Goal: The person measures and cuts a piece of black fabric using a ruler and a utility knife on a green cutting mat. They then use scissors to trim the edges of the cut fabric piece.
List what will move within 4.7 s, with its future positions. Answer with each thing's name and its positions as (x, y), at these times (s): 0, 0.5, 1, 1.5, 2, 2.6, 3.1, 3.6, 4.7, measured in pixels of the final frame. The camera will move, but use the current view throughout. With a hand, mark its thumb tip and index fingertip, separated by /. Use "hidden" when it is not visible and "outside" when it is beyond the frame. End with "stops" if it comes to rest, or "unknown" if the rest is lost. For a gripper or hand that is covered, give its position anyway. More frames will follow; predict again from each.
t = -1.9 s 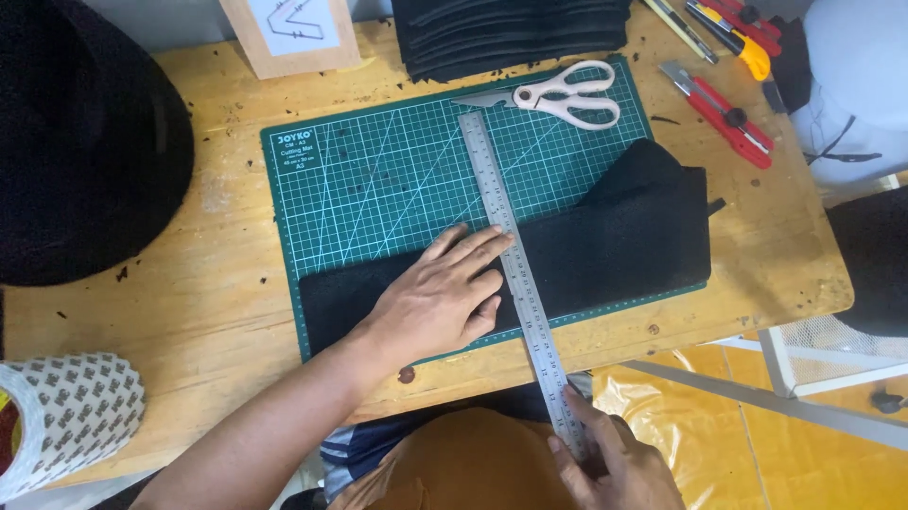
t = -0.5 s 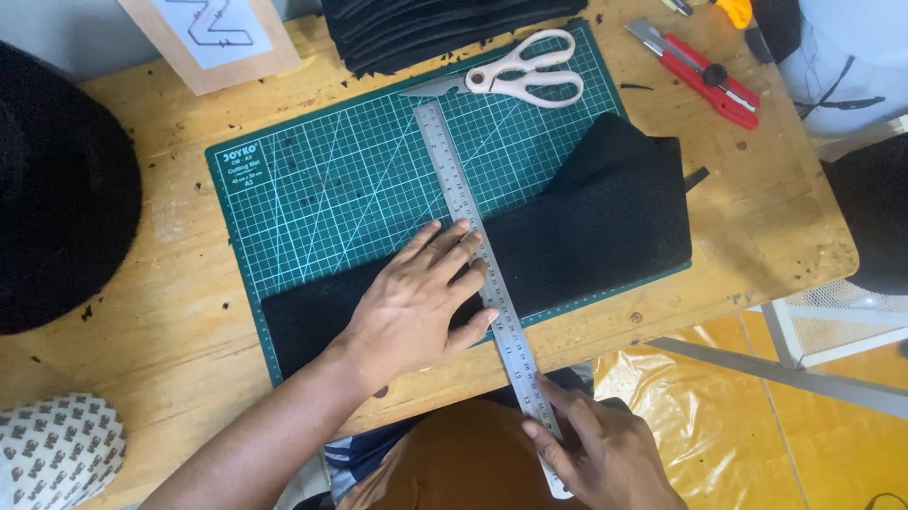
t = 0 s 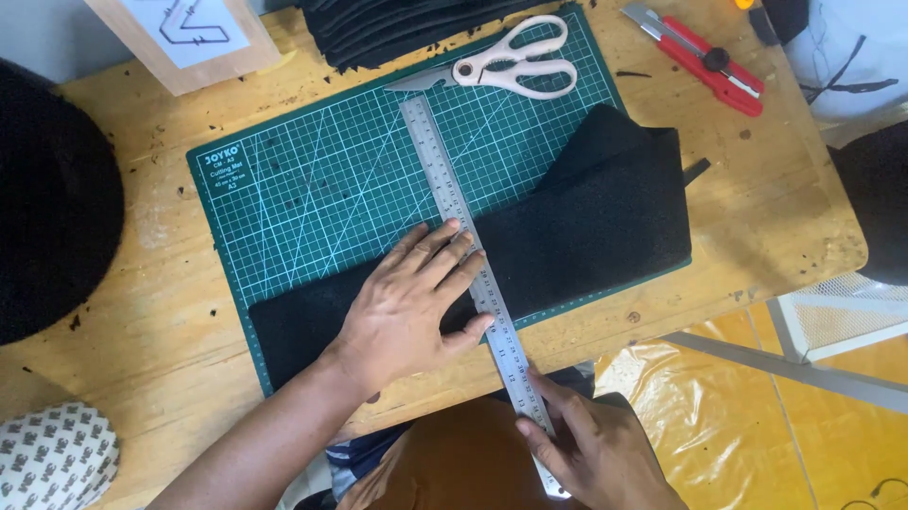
right hand: (526, 432)/(534, 370) (528, 432)/(535, 369) (528, 434)/(537, 371) (529, 429)/(535, 370) (531, 436)/(538, 371) (532, 433)/(535, 373) (534, 429)/(536, 371) (700, 268)/(697, 279) (698, 71)/(728, 51)

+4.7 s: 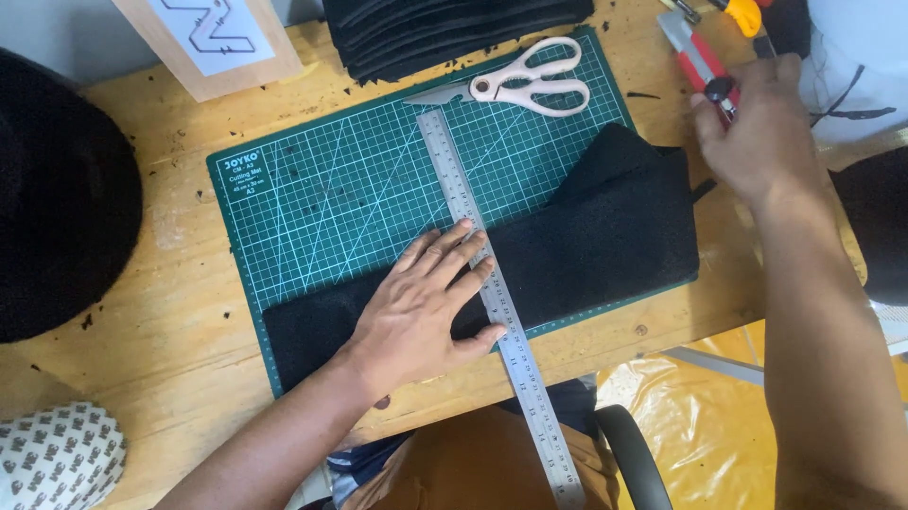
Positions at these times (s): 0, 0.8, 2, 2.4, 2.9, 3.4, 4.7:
red utility knife: (708, 76) (533, 301) (514, 294) (509, 287) stops
right hand: (701, 97)/(729, 78) (529, 357)/(548, 290) (510, 347)/(523, 281) (506, 342)/(517, 275) (509, 345)/(524, 279) (504, 343)/(518, 275) (503, 344)/(511, 278)

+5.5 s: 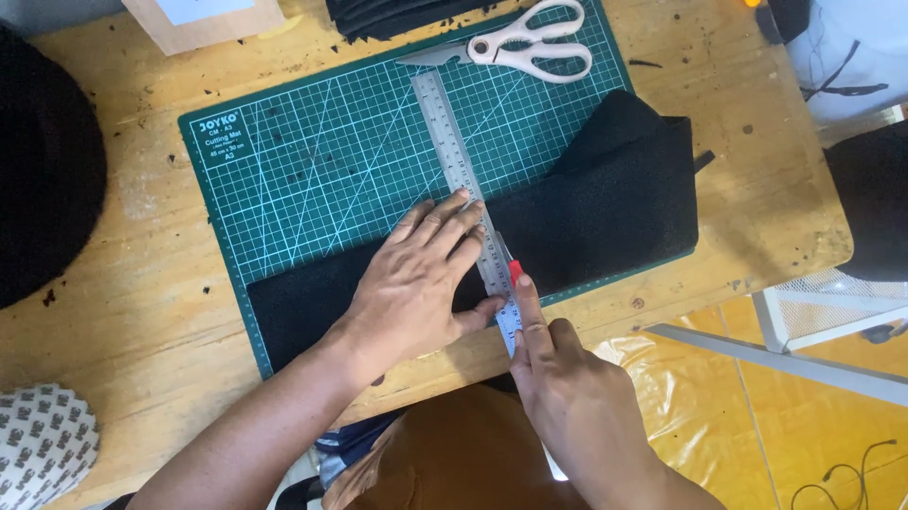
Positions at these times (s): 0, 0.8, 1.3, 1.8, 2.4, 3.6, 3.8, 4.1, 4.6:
red utility knife: (522, 286) (540, 342) (548, 367) (602, 337) (528, 269) (517, 286) (527, 309) (558, 321) (510, 254)
right hand: (514, 349)/(528, 284) (538, 396)/(546, 335) (550, 419)/(557, 360) (591, 388)/(627, 311) (521, 313)/(533, 247) (513, 341)/(519, 275) (523, 363)/(528, 298) (559, 373)/(567, 302) (510, 299)/(514, 238)

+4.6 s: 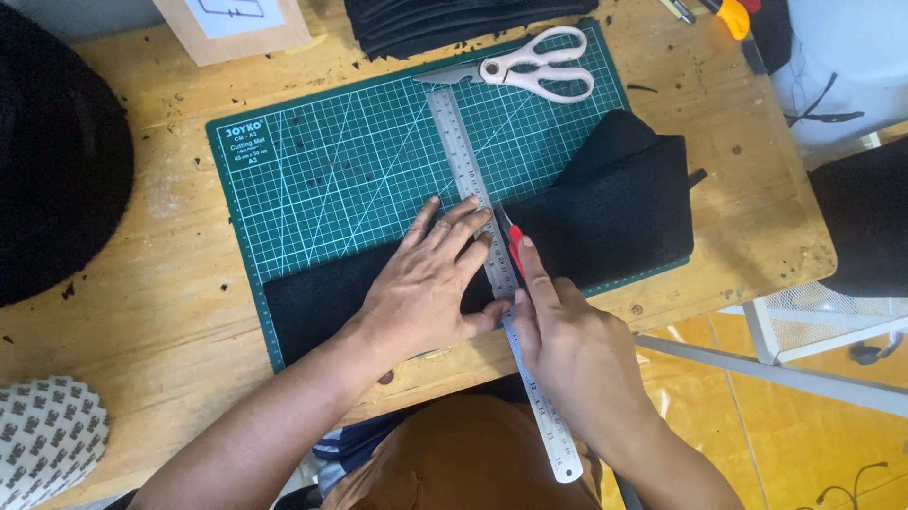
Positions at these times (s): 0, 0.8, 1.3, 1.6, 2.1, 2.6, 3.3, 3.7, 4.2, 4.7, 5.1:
steel ruler: (499, 275) (499, 272) (500, 273) (500, 273) (501, 276) (500, 275) (536, 216) (588, 170) (580, 146) (426, 102) (423, 108)
red utility knife: (522, 255) (530, 290) (738, 206) (725, 195) (727, 209) stops
black fabric strip: (541, 241) (541, 241) (541, 241) (541, 241) (541, 241) (541, 241) (514, 263) (496, 276) (498, 295) (486, 298) (485, 284)
left hand: (507, 309)/(489, 240) (510, 307)/(490, 235) (504, 303)/(481, 251) (501, 295)/(474, 256) (503, 298)/(473, 216) (500, 295)/(459, 204) (483, 264)/(463, 217) (447, 258)/(450, 250) (421, 289)/(450, 254) (419, 287)/(440, 258) (417, 266)/(434, 241)
right hand: (518, 302)/(523, 243) (527, 344)/(530, 282) (718, 240)/(765, 190) (716, 219)/(741, 177) (576, 245)/(602, 169) (516, 340)/(556, 261) (595, 329)/(592, 275) (677, 254)/(659, 211) (708, 216)/(692, 168) (543, 130)/(515, 109) (550, 93)/(544, 63)

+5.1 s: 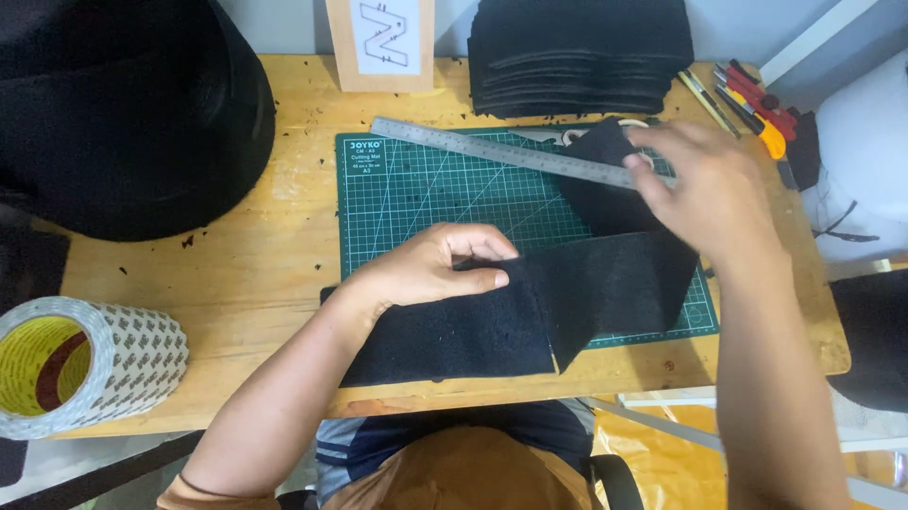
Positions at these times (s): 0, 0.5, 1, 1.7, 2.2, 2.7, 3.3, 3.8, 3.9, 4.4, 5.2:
black fabric strip: (556, 303) (560, 258) (545, 272) (552, 280) (545, 283) (553, 279) (538, 289) (538, 280) (537, 279) (526, 292) (526, 290)
left hand: (499, 278)/(517, 261) (530, 251)/(539, 222) (522, 266)/(534, 241) (528, 281)/(543, 268) (528, 281)/(541, 268) (534, 285)/(545, 257) (521, 268)/(520, 269) (521, 272)/(526, 264) (521, 274)/(525, 266) (507, 278)/(517, 272) (514, 272)/(520, 270)
right hand: (630, 165)/(628, 143) (540, 280)/(562, 261) (539, 288)/(549, 271) (549, 296)/(551, 281) (548, 298)/(550, 284) (542, 297)/(547, 287) (540, 316)/(545, 278) (541, 300)/(544, 285) (542, 301)/(544, 288) (534, 324)/(537, 289) (537, 292)/(535, 279)

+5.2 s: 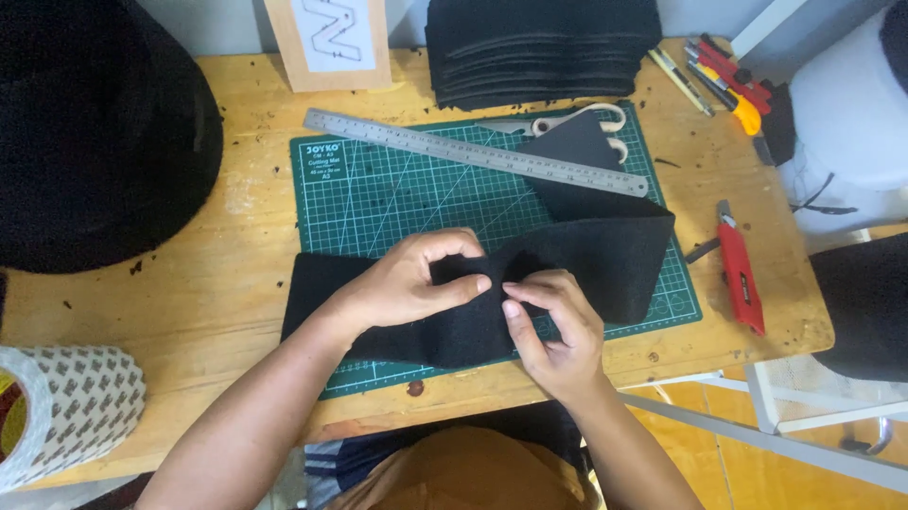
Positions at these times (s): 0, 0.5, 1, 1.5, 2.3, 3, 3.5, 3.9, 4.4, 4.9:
black fabric strip: (497, 299) (510, 289) (516, 303) (513, 308) (504, 312) (500, 309) (506, 309) (502, 306) (503, 304) (511, 314)
pale pink scissors: (555, 127) (555, 127) (555, 127) (557, 129) (649, 118) (592, 463) (505, 436) (484, 422) (489, 410) (487, 392)
left hand: (484, 281)/(490, 278) (477, 278)/(480, 258) (482, 291)/(480, 285) (478, 289)/(481, 283) (473, 287)/(478, 286) (464, 284)/(479, 279) (474, 288)/(480, 286) (471, 285)/(477, 280) (476, 289)/(479, 284) (475, 296)/(487, 286)
right hand: (510, 300)/(506, 286) (722, 216)/(727, 208) (658, 164)/(651, 142) (613, 159)/(594, 119) (696, 149)/(711, 101) (613, 461)/outside (530, 508)/(510, 483) (510, 492)/(474, 454) (512, 473)/(472, 430) (501, 447)/(475, 439)

